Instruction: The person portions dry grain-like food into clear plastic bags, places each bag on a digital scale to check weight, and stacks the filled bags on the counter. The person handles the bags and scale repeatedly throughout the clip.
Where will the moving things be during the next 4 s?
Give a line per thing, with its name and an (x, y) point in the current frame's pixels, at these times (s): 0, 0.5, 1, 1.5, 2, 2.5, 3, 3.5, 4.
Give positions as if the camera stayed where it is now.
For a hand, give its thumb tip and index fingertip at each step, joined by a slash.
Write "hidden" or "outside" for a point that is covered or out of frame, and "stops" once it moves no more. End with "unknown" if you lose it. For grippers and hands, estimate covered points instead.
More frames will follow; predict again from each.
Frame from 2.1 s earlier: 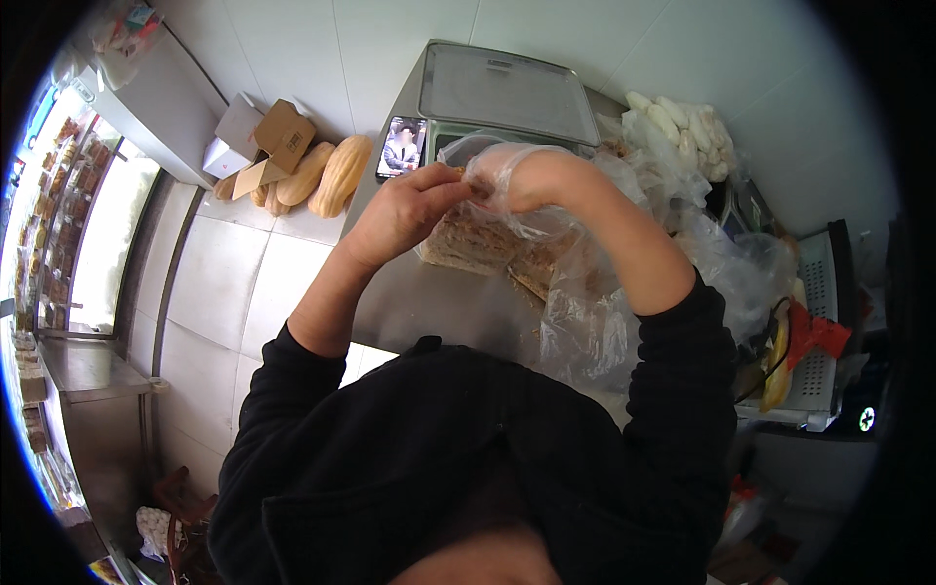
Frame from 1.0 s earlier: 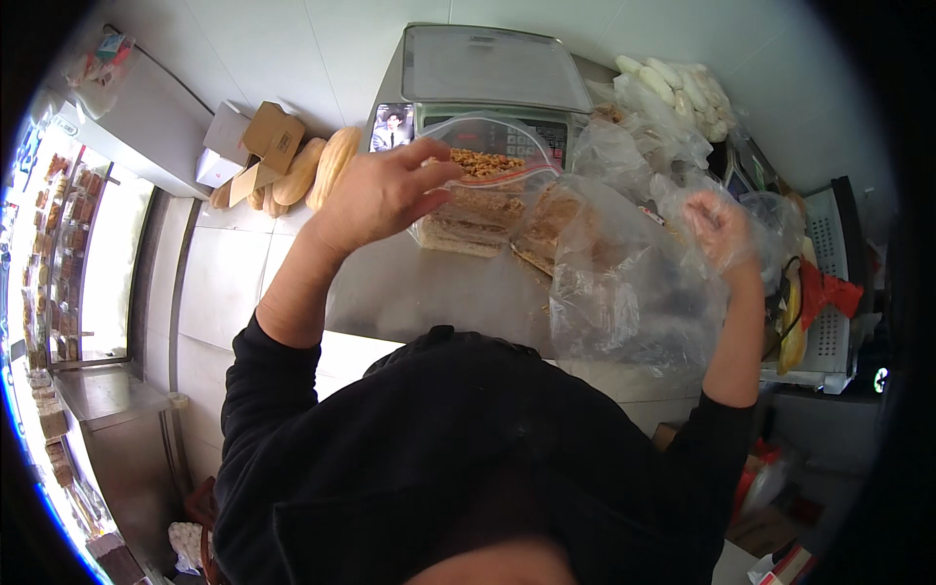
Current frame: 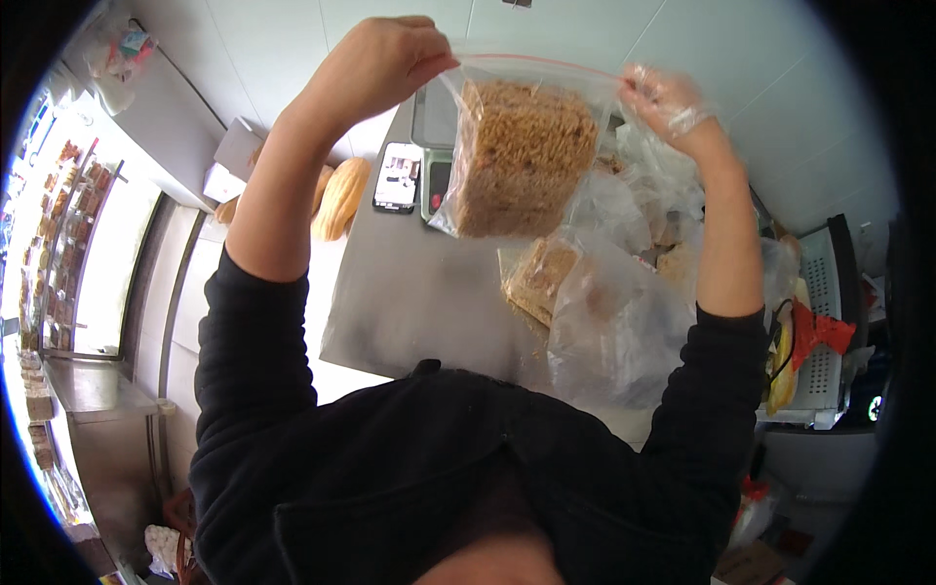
zip bag of puffed grain bars: (522, 152) (518, 78) (511, 77) stops
left hand: (447, 63)/(439, 61) (478, 21)/(468, 21) (488, 29)/(483, 15) (485, 26)/outside (475, 23)/outside (494, 261)/(504, 249) (553, 319)/(549, 316) (541, 299)/(542, 292) (534, 308)/(536, 298)
right hand: (620, 94)/(626, 94) (588, 38)/(593, 42) (588, 40)/(564, 20) (602, 36)/(577, 2) (660, 82)/(635, 39) (683, 417)/(678, 413) (599, 270)/(608, 266) (581, 264)/(582, 261) (590, 270)/(587, 263)

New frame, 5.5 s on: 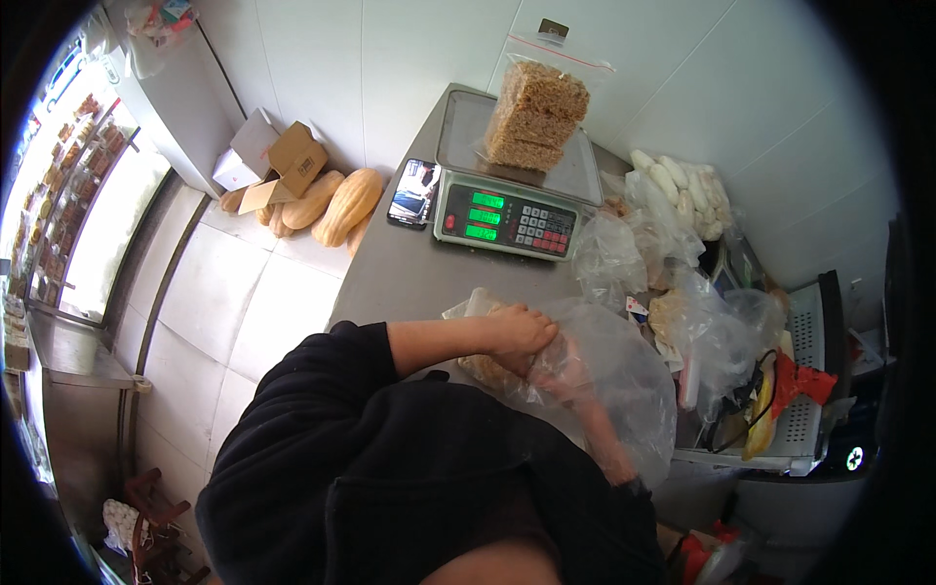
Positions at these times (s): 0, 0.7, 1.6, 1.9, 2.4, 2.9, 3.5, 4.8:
large clear plastic bag of grain bars: (573, 373) (569, 380) (574, 386) (573, 387) (573, 378) (570, 374) (564, 353) (563, 361)
left hand: (524, 371)/(549, 332) (515, 382)/(535, 350) (508, 384)/(531, 366) (502, 388)/(529, 367) (516, 382)/(536, 347) (514, 375)/(542, 331) (515, 357)/(524, 316) (506, 360)/(526, 319)
right hand: (529, 378)/(553, 330) (517, 391)/(539, 343) (506, 391)/(520, 360) (506, 391)/(519, 361) (532, 384)/(554, 344) (524, 372)/(540, 336) (595, 377)/(596, 357) (507, 369)/(515, 335)

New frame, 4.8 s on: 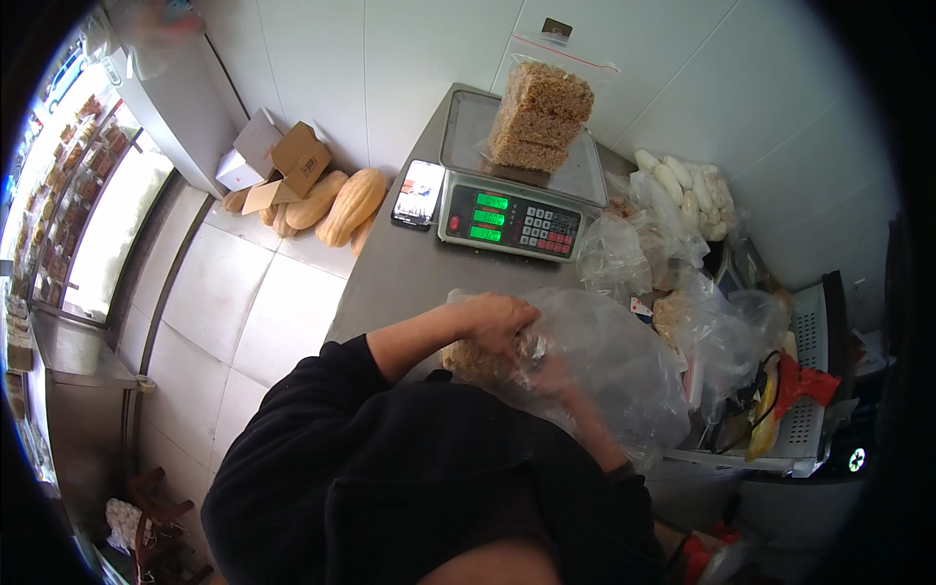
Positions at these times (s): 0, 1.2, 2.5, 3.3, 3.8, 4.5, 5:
large clear plastic bag of grain bars: (567, 363) (564, 375) (551, 364) (542, 343) stops
puffed grain bar: hidden hidden hidden (733, 155) (568, 35) (551, 54) (551, 54)
left hand: (510, 361)/(530, 320) (490, 360)/(512, 317) (500, 352)/(513, 311) (530, 54)/(546, 43) (539, 58)/(540, 56) (500, 24)/(508, 16) (494, 32)/(503, 18)
right hand: (511, 370)/(520, 336) (497, 371)/(509, 339) (557, 352)/(558, 340) (748, 151)/(759, 142) (558, 54)/(559, 39) (652, 38)/(652, 33) (624, 39)/(627, 36)

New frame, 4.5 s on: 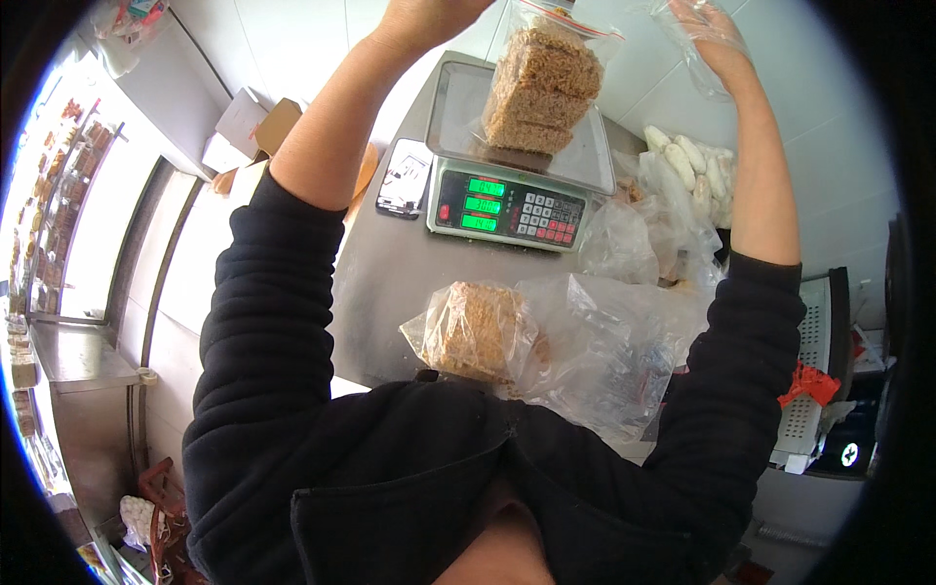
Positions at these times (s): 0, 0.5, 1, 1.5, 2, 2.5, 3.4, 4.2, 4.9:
large clear plastic bag of grain bars: (541, 344) (541, 344) (541, 344) (541, 344) (541, 344) (541, 344) (541, 344) (535, 348) (550, 372)
puffed grain bar: (554, 25) (554, 25) (566, 27) (563, 29) (574, 28) (572, 13) (646, 358) hidden hidden
left hand: outside outside (535, 25)/(535, 23) (532, 25)/(539, 17) (540, 31)/(545, 32) (536, 32)/(547, 34) (515, 148)/(547, 127) (467, 323)/(468, 284) (469, 378)/(497, 329)
right hand: (674, 11)/(674, 5) (641, 10)/(643, 6) (560, 30)/(546, 6) (553, 38)/(544, 30) (567, 39)/(560, 25) (574, 28)/(561, 15) (651, 362)/(653, 346) (498, 318)/(502, 294) (483, 379)/(500, 338)

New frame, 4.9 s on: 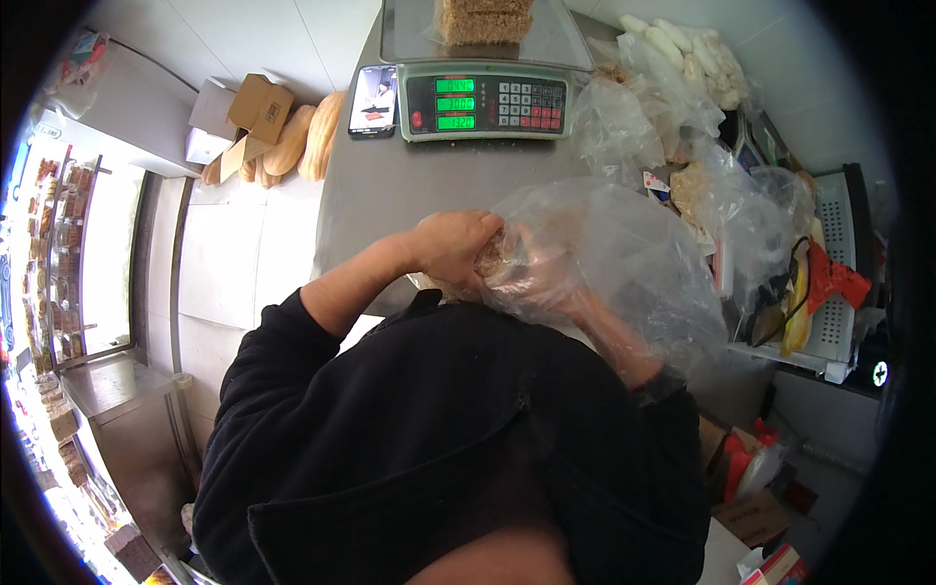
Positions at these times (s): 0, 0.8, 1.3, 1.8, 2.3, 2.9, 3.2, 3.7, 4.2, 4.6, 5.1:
large clear plastic bag of grain bars: (563, 266) (561, 258) (552, 250) (556, 253) (569, 247) (567, 237) (569, 239) (568, 237) (552, 254) (558, 254) (527, 231)
puffed grain bar: hidden hidden hidden hidden hidden hidden hidden hidden hidden (526, 220) (641, 243)
left hand: (475, 284)/(496, 227) (476, 277)/(493, 220) (467, 256)/(486, 200) (471, 258)/(490, 211) (486, 255)/(497, 209) (484, 256)/(502, 205) (491, 256)/(499, 214) (490, 251)/(498, 216) (476, 261)/(486, 214) (473, 254)/(489, 195) (461, 213)/(464, 175)
right hand: (490, 283)/(502, 237) (481, 285)/(489, 238) (498, 254)/(506, 213) (513, 242)/(524, 205) (508, 228)/(517, 194) (496, 219)/(503, 188) (494, 220)/(500, 189) (491, 221)/(497, 192) (491, 253)/(500, 221) (541, 218)/(516, 211) (676, 234)/(657, 221)

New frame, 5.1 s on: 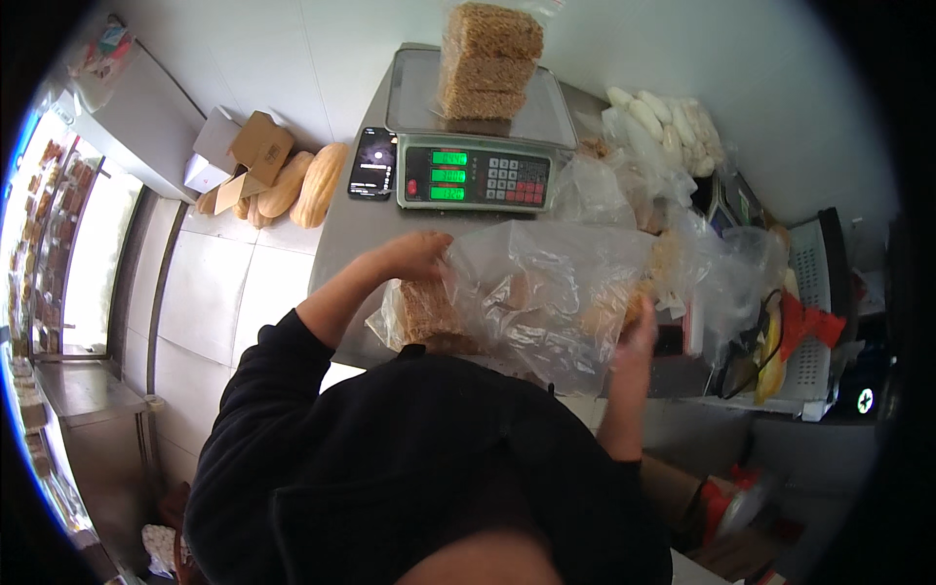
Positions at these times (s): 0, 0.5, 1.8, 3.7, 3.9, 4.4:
large clear plastic bag of grain bars: (505, 297) (520, 304) (523, 299) (546, 302) (583, 299) (583, 304)
puffed grain bar: (611, 309) (723, 84) outside outside outside outside
left hand: (445, 278)/(450, 241) (445, 283)/(454, 242) (443, 292)/(456, 252) (478, 310)/(462, 268) (520, 307)/(518, 270) (474, 4)/outside
right hand: (643, 300)/(627, 288) (733, 61)/(727, 50) outside outside outside outside

